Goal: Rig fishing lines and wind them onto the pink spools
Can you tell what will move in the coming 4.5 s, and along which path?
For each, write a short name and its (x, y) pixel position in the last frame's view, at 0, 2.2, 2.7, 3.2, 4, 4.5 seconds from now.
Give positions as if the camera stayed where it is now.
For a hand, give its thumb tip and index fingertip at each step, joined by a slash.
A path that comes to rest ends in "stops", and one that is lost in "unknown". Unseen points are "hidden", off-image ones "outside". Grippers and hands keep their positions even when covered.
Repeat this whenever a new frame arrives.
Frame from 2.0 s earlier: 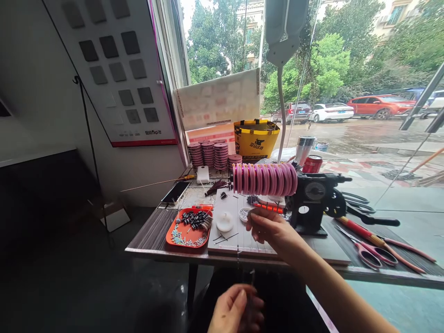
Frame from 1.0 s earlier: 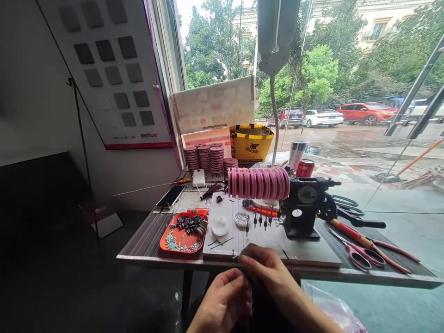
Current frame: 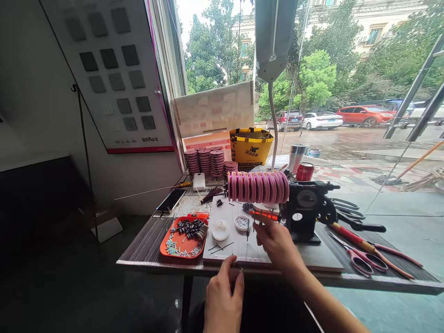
clear fishing line with black fittings: (247, 242) (251, 287) (252, 288) (252, 256) (249, 253) (251, 272)
right hand: (252, 224)/(249, 220) outside/(248, 329) outside unknown

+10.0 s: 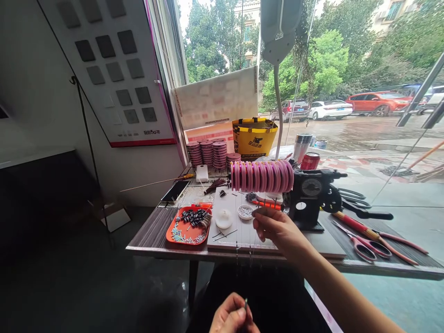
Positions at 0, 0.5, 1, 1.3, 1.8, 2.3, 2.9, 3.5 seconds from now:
clear fishing line with black fittings: (250, 254) (250, 254) (250, 252) (253, 230) (254, 237) (250, 251) (250, 250) hidden
clear fishing line with black fittings: hidden hidden hidden hidden hidden (257, 215) (257, 215) (264, 228)
right hand: (256, 214)/(256, 218) (254, 214)/(255, 218) (253, 218)/(254, 224) (254, 221)/(254, 226) (254, 223)/(258, 230) (251, 275)/(256, 285) (257, 270)/(255, 269) (258, 212)/(257, 217)

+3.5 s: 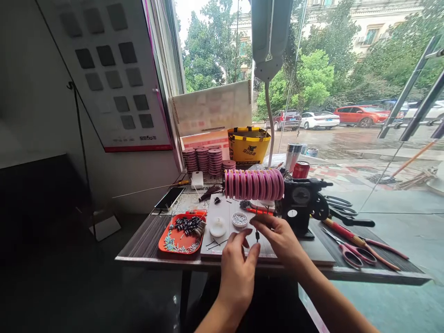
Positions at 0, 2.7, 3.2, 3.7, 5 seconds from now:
clear fishing line with black fittings: (257, 237) (256, 278) (256, 277) (257, 247) (255, 258)
right hand: (251, 221)/(250, 226) (261, 322)/(256, 323) (263, 328)/(255, 327) (255, 211)/(256, 219) (255, 220)/(255, 226)

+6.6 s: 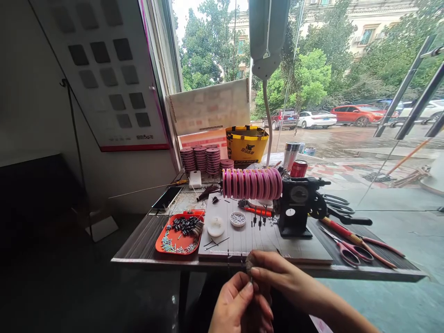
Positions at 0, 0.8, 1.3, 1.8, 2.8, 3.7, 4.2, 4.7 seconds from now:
clear fishing line with black fittings: (250, 261) (249, 260) (249, 262) (252, 239) (253, 235) (250, 252) (251, 251) (252, 238)
left hand: (254, 279)/(258, 289) (253, 286)/(259, 299) (253, 290)/(262, 303) (256, 262)/(255, 240) (252, 232)/(253, 234) (255, 265)/(258, 268) (256, 262)/(258, 265) (262, 267)/(251, 252)
right hand: (251, 271)/(260, 278) (251, 267)/(258, 278) (251, 279)/(255, 285) (254, 228)/(250, 225) (252, 222)/(251, 228) (252, 258)/(252, 266) (252, 258)/(256, 268) (251, 212)/(249, 213)

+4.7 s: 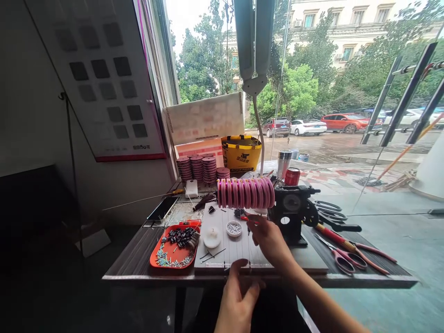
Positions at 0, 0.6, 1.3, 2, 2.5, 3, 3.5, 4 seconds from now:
clear fishing line with black fittings: (249, 250) (252, 243) (259, 276) (259, 276) (263, 277) (259, 261) (256, 235) (254, 234)
left hand: (259, 280)/(248, 264) (257, 243)/(263, 254) (262, 312)/outside unknown
right hand: (247, 223)/(245, 223) (253, 229)/(249, 232) (255, 228)/(253, 231) (255, 227)/(253, 230) (258, 226)/(255, 228) (256, 216)/(256, 222) (254, 222)/(258, 231) (253, 224)/(258, 233)

